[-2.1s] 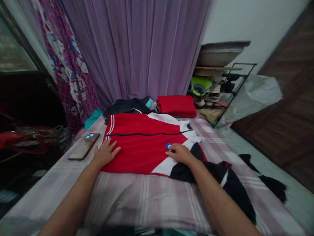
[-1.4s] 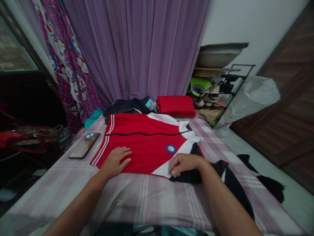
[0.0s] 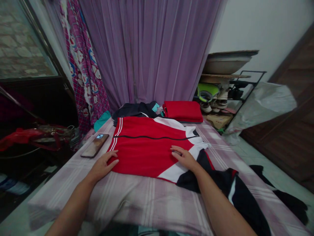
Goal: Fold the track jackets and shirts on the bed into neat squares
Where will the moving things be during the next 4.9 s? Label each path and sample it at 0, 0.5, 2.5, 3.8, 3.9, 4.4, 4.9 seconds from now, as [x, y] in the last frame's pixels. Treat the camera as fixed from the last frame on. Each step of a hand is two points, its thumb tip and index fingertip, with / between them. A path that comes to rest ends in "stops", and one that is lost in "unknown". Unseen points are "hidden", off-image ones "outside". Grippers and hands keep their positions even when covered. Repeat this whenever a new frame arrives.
red, white and navy track jacket: [158, 146] [159, 146] [158, 139] stops
left hand: [118, 160]/[117, 158] [114, 171]/[119, 158] unknown
right hand: [170, 153]/[168, 150] [183, 146]/[180, 148] [206, 149]/[203, 143] [205, 148]/[207, 145] [204, 148]/[207, 144] [186, 149]/[185, 142] [172, 151]/[172, 144]

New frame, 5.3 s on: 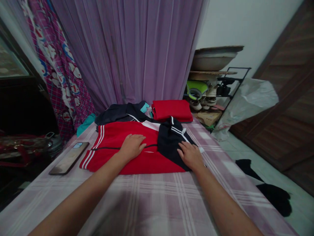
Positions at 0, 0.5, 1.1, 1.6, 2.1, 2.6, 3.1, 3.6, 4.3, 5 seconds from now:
left hand: [146, 144]/[147, 138] [179, 136]/[176, 132] [137, 107]/[139, 101] [104, 144]/[106, 143] [94, 156]/[101, 150] [121, 153]/[120, 146] [121, 154]/[120, 146] [121, 154]/[121, 147] [120, 155]/[120, 148] [120, 157]/[120, 149]
right hand: [179, 149]/[178, 144] [179, 149]/[178, 143] [184, 148]/[182, 141] [190, 155]/[183, 151] [188, 161]/[188, 163] [140, 151]/[141, 141] [174, 155]/[171, 148] [181, 153]/[179, 150] [165, 129]/[168, 125] [165, 125]/[166, 123]

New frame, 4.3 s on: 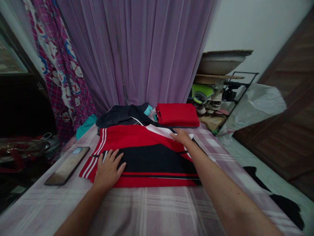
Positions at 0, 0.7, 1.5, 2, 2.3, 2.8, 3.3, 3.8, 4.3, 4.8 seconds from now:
red, white and navy track jacket: [148, 155] [147, 156] [144, 156] [145, 154] [145, 154] [145, 154] [145, 154] [151, 155] [150, 156] [152, 164]
left hand: [123, 162]/[123, 154] [123, 164]/[123, 155] [122, 165]/[123, 155] [123, 165]/[123, 155] [123, 165]/[124, 155] [123, 164]/[124, 154] [124, 161]/[123, 153] [113, 183]/[115, 166] [95, 175]/[105, 169] [97, 190]/[101, 185]
right hand: [171, 134]/[173, 130] [170, 130]/[171, 128] [152, 122]/[153, 122] [142, 135]/[141, 133] [138, 132]/[139, 128] [152, 144]/[150, 138] [190, 151]/[190, 145] [203, 158]/[208, 159] [209, 159]/[210, 159] [211, 161]/[211, 157]

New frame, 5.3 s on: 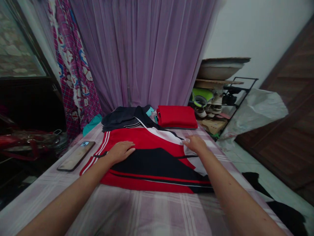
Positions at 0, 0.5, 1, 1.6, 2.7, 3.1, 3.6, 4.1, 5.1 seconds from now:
left hand: [135, 149]/[135, 146] [138, 152]/[137, 146] [115, 127]/[115, 129] [121, 136]/[119, 135] [141, 127]/[140, 127] [151, 135]/[152, 134] [156, 137]/[155, 132] [152, 166]/[153, 156] [142, 163]/[143, 154]
right hand: [184, 141]/[186, 138] [185, 137]/[183, 134] [173, 140]/[172, 138] [173, 140]/[172, 136] [172, 140]/[172, 136] [171, 140]/[172, 135] [171, 139]/[171, 135] [168, 143]/[167, 139] [165, 164]/[164, 156]

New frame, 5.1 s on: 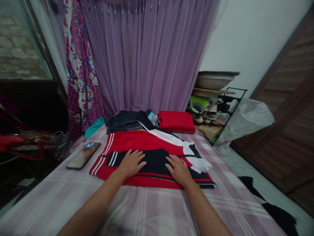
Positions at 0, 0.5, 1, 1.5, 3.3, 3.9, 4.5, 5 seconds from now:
left hand: [145, 163]/[146, 155] [132, 163]/[133, 156] stops
right hand: [167, 164]/[166, 157] [171, 162]/[170, 157] [171, 163]/[169, 158] [172, 163]/[170, 158] [214, 159]/[212, 157] [208, 160]/[209, 163] [209, 157]/[208, 153] [179, 164]/[178, 160]

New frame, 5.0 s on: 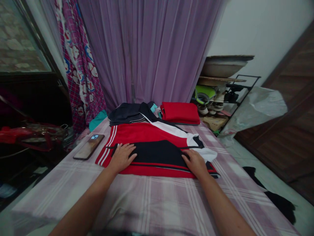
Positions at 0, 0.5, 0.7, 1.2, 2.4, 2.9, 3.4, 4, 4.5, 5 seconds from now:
red, white and navy track jacket: [154, 148] [154, 148] [153, 150] [152, 152] [153, 155] [154, 154] stops
left hand: [136, 153]/[137, 148] [123, 130]/[124, 128] [118, 126]/[120, 123] unknown
right hand: [182, 155]/[181, 151] [179, 133]/[177, 132] [174, 124]/[175, 123] [177, 128]/[176, 127] [169, 128]/[167, 128] [170, 150]/[165, 149] [171, 145]/[168, 141] [172, 147]/[170, 145] [173, 140]/[172, 139] [184, 138]/[185, 138]

